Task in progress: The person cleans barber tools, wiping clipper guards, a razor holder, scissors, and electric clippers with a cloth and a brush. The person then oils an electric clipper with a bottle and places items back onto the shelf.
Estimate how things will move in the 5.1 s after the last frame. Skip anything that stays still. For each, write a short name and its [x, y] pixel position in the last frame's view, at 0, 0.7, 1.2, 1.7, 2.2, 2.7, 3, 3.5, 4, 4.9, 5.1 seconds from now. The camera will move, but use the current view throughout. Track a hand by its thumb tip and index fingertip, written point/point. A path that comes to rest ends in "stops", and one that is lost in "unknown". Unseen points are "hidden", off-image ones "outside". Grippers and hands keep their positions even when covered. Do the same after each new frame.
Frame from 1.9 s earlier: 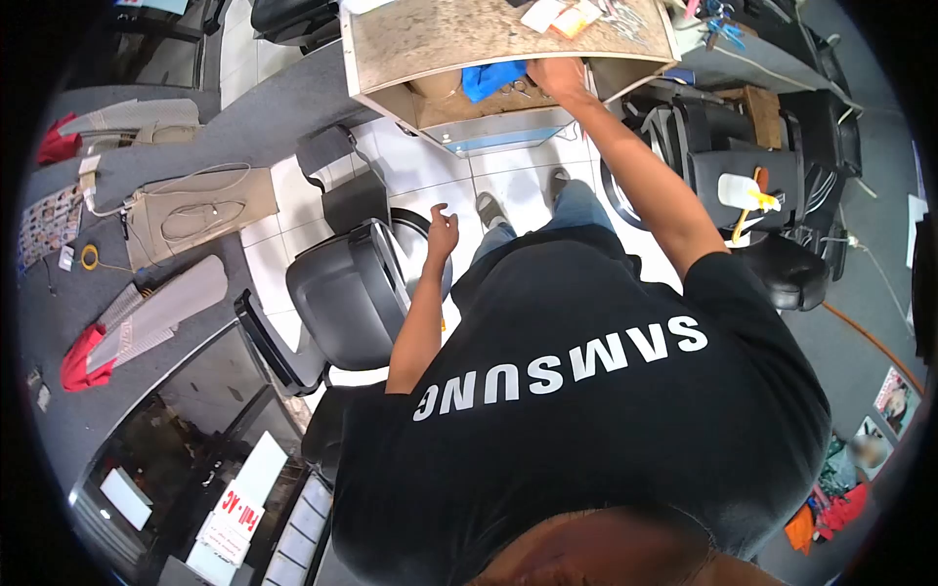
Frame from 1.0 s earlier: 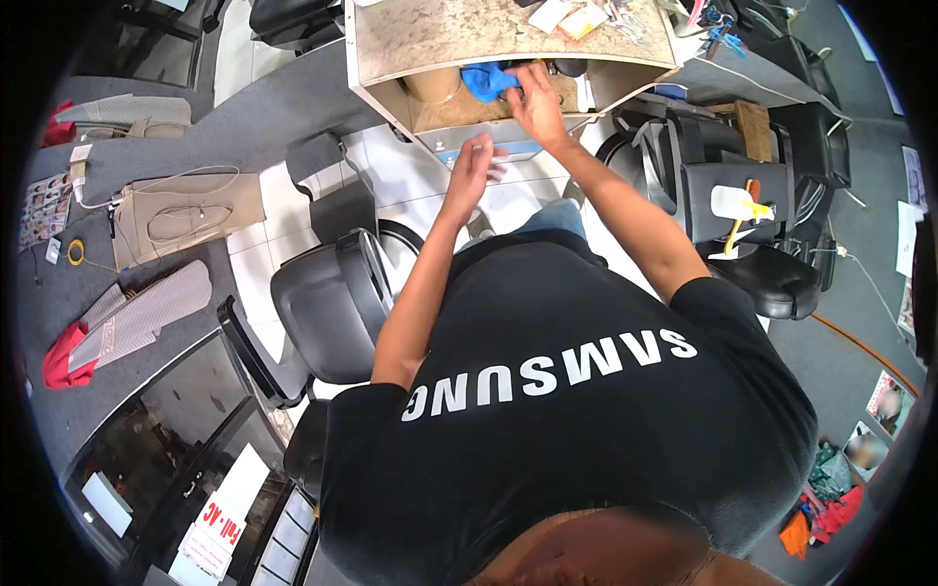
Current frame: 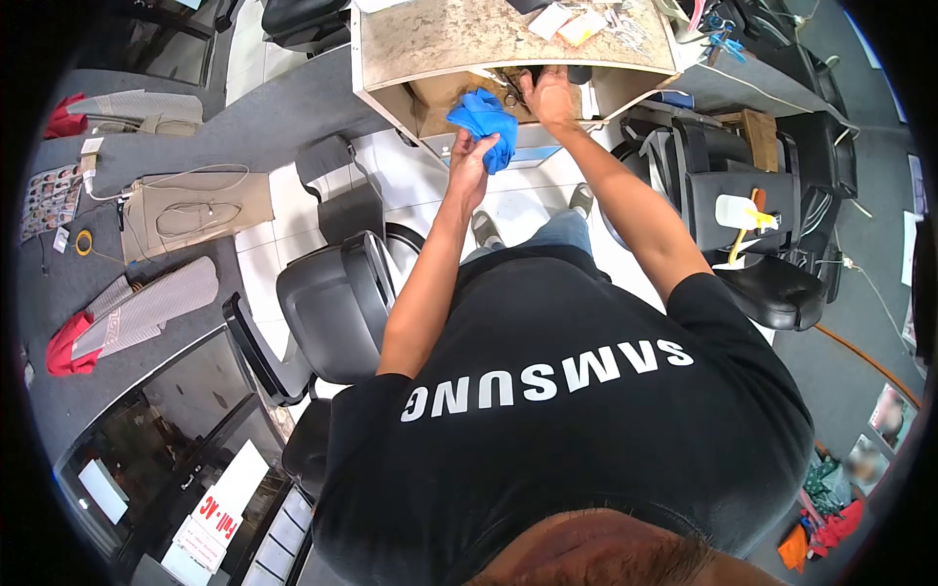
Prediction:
blue cloth: [485, 123] [464, 178] [453, 177] [487, 174] [501, 186] [478, 180] [467, 199] [488, 197] [492, 182] [473, 202] [491, 212]
black electric hair clipper: [528, 79] [492, 151] [528, 147] [530, 167] [536, 185] [530, 186] [531, 92] [524, 80] [530, 90] stops
orange clipper guard: hidden [470, 115] [500, 104] [498, 126] [505, 142] [464, 152] [449, 175] [470, 168] [472, 143] [452, 170] [447, 178]
left hand: [497, 139]/[486, 116] [478, 169]/[494, 168] [443, 163]/[439, 161] [500, 157]/[491, 137] [503, 171]/[505, 138] [455, 158]/[456, 154] [442, 181]/[451, 183] [464, 179]/[470, 179] [468, 158]/[468, 161] [447, 182]/[448, 187] [444, 186]/[444, 190]
right hand: [522, 73]/[546, 65] [504, 179]/[503, 174] [544, 156]/[530, 164] [545, 173]/[535, 175] [545, 187]/[544, 204] [540, 180]/[542, 202] [533, 113]/[552, 102] [516, 88]/[538, 76] [496, 169]/[508, 167] [481, 211]/[471, 195] [487, 187]/[476, 162]

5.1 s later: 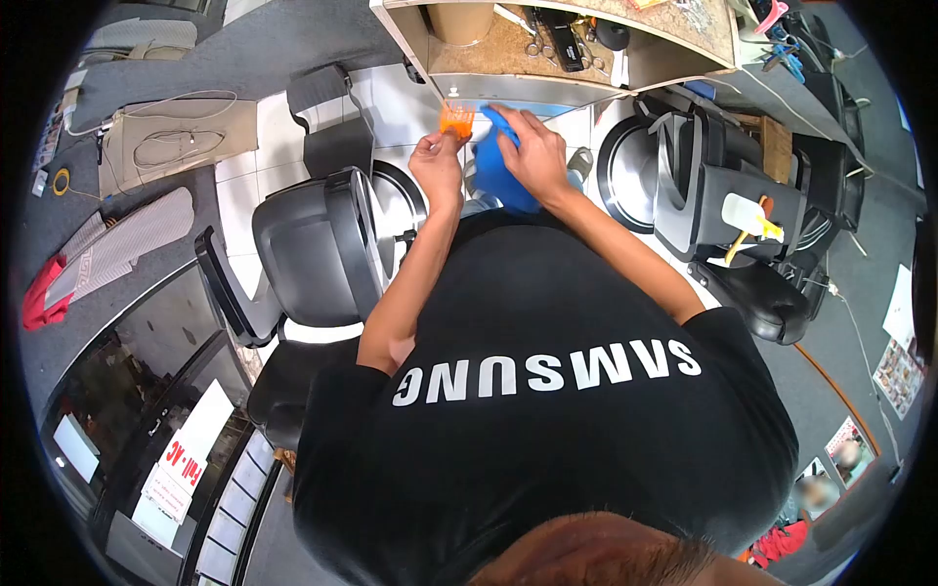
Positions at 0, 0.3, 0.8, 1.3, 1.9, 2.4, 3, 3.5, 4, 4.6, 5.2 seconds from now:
blue cloth: [498, 164] [505, 173] [524, 173] [532, 135] [539, 150] [499, 116] [493, 141] [488, 163] [516, 135] [507, 178] [480, 138]
orange clipper guard: [456, 120] [451, 123] [470, 128] [493, 131] [449, 127] [461, 125] [466, 136] [472, 131] [462, 130] [471, 122] [453, 133]
left hand: [451, 128]/[450, 132] [446, 134]/[446, 136] [465, 137]/[465, 140] [483, 139]/[479, 137] [436, 112]/[440, 118] [425, 98]/[458, 103] [433, 116]/[472, 121] [438, 105]/[478, 115] [418, 102]/[459, 108] [446, 98]/[463, 107] [439, 110]/[469, 122]
right hand: [501, 137]/[494, 107] [507, 141]/[507, 113] [513, 140]/[506, 124] [539, 114]/[530, 107] [555, 119]/[535, 128] [491, 112]/[495, 97] [484, 144]/[477, 137] [484, 164]/[474, 152] [513, 147]/[509, 133] [482, 136]/[479, 137] [473, 139]/[474, 124]

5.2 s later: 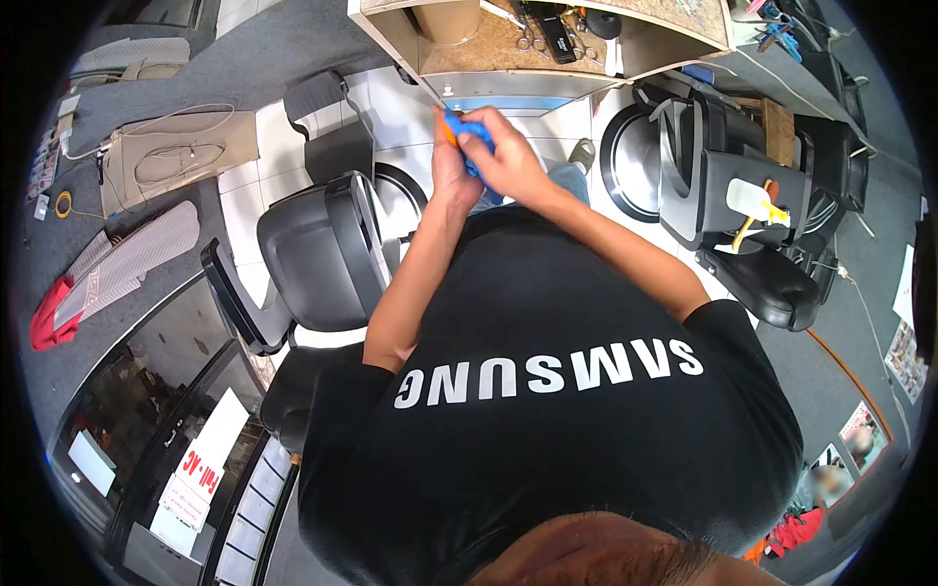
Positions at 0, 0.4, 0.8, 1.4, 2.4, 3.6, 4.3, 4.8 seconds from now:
blue cloth: [473, 138] [469, 132] [463, 137] [476, 157] [521, 109] [511, 160] [495, 124] [529, 149]
orange clipper guard: [447, 133] [449, 140] [440, 145] [463, 162] [474, 151] [469, 114] [462, 124] [473, 122]
left hand: [431, 111]/[462, 121] [446, 119]/[464, 121] [424, 114]/[456, 123] [449, 120]/[485, 118] [456, 117]/[473, 103] [458, 123]/[475, 115] [470, 123]/[478, 121] [469, 123]/[481, 122]
right hand: [466, 139]/[466, 124] [465, 138]/[466, 125] [462, 151]/[460, 135] [482, 170]/[473, 153] [524, 119]/[510, 97] [481, 122]/[489, 126] [485, 121]/[481, 111] [515, 135]/[506, 107]

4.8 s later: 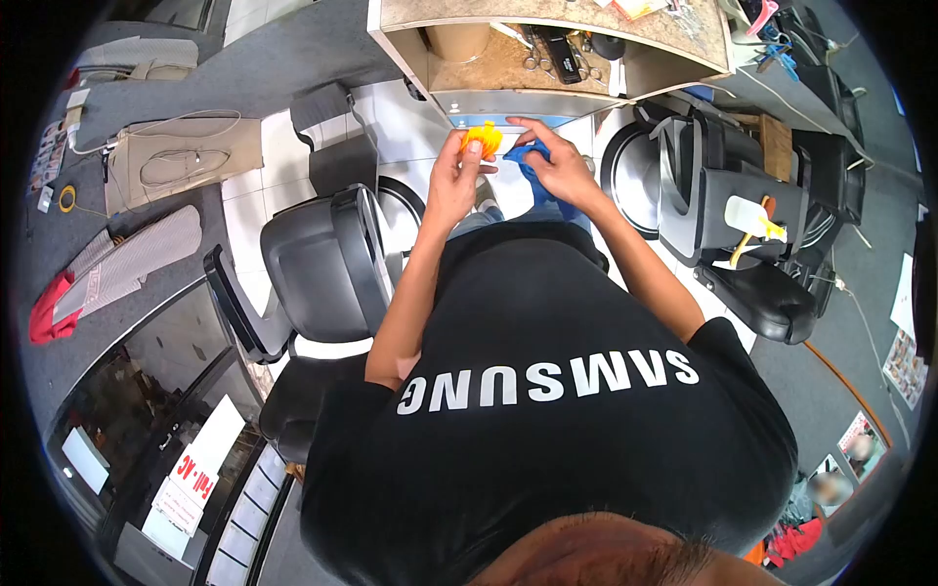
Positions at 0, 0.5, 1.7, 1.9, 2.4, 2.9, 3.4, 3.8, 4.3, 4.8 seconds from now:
blue cloth: [535, 168] [532, 192] stops
orange clipper guard: [482, 141] [482, 164] [485, 148] stops
right hand: [522, 155]/[513, 126] [505, 169]/[503, 167] [506, 164]/[504, 162] [506, 162]/[506, 161] [508, 158]/[508, 155] [503, 164]/[502, 164] stops

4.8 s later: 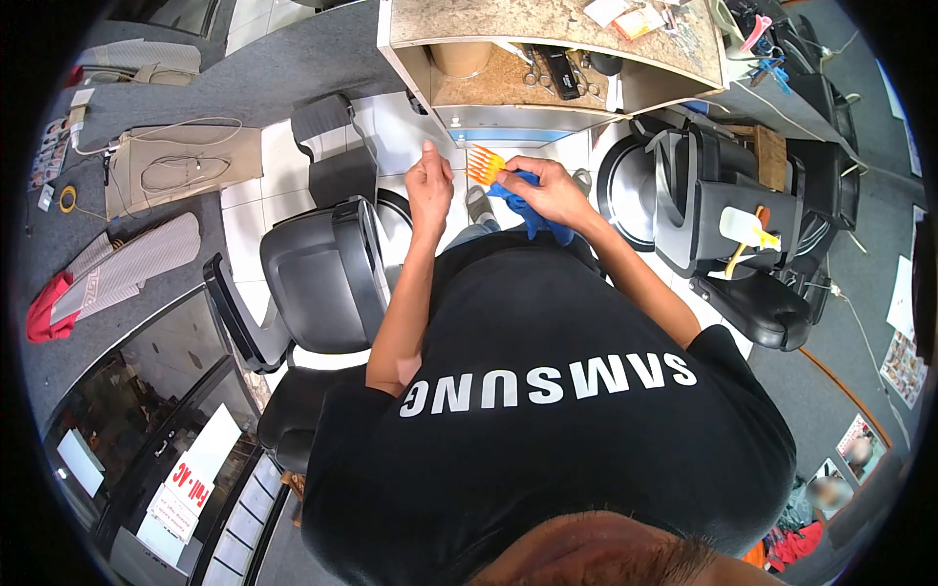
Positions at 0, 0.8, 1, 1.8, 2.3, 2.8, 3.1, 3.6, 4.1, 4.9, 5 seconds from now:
blue cloth: [531, 205] [526, 202] [529, 197] [522, 96] [544, 155] [565, 136] [578, 82] [574, 133] [559, 208] [487, 167] [508, 140]
white razor holder: [511, 50] [511, 50] [511, 50] [511, 50] [511, 50] [511, 50] [516, 55] [525, 64] [492, 129] [483, 145] [483, 151]
left hand: [427, 146]/[450, 177] [444, 170]/[456, 176] [446, 169]/[457, 176] [473, 71]/[461, 38] [472, 69]/[457, 32] [490, 154]/[494, 165] [486, 183]/[484, 168] [483, 166]/[482, 159] [493, 136]/[513, 149] [471, 159]/[487, 183] [468, 158]/[484, 184]
right hand: [503, 180]/[500, 180] [501, 174]/[497, 176] [506, 165]/[500, 166] [516, 35]/[501, 35] [538, 104]/[521, 110] [539, 97]/[538, 78] [514, 43]/[518, 36] [535, 98]/[542, 99] [539, 172]/[537, 175] [500, 168]/[494, 155] [510, 146]/[509, 134]

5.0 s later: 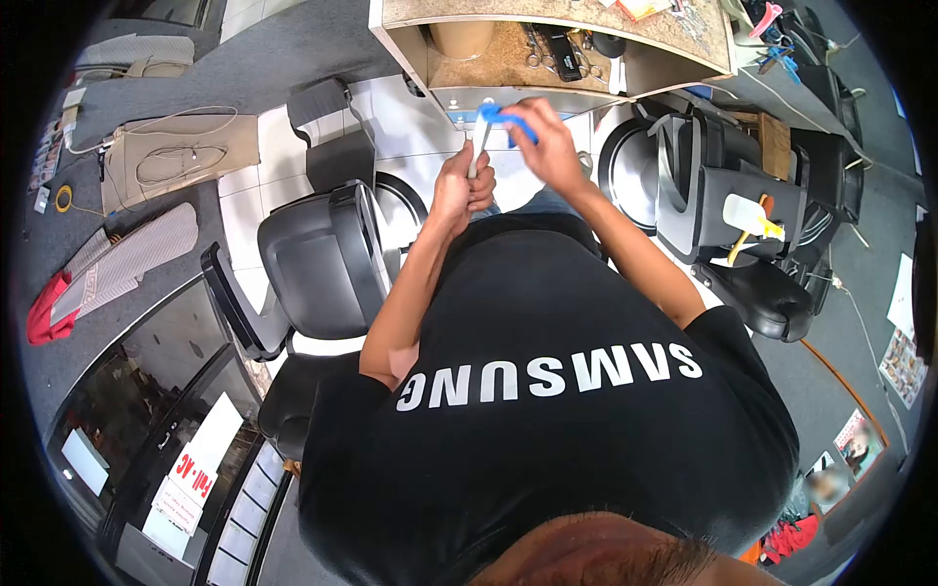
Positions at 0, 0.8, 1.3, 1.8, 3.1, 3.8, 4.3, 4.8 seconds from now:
blue cloth: [507, 122] [542, 109] [541, 164] [559, 194] [810, 84] [830, 85] [780, 44] hidden
white razor holder: [481, 133] [490, 131] [502, 115] [541, 158] [790, 45] [844, 111] hidden hidden
left hand: [466, 141]/[483, 166] [491, 156]/[500, 154] [489, 141]/[502, 160] [520, 155]/[511, 188] [518, 180]/[505, 177] [535, 184]/[525, 180] [533, 192]/[524, 189] [518, 195]/[507, 216]
right hand: [509, 128]/[508, 115] [542, 103]/[545, 92] [541, 141]/[525, 125] [552, 148]/[562, 175] [826, 40]/[817, 46] [816, 49]/[817, 33] [762, 33]/[760, 24] unknown

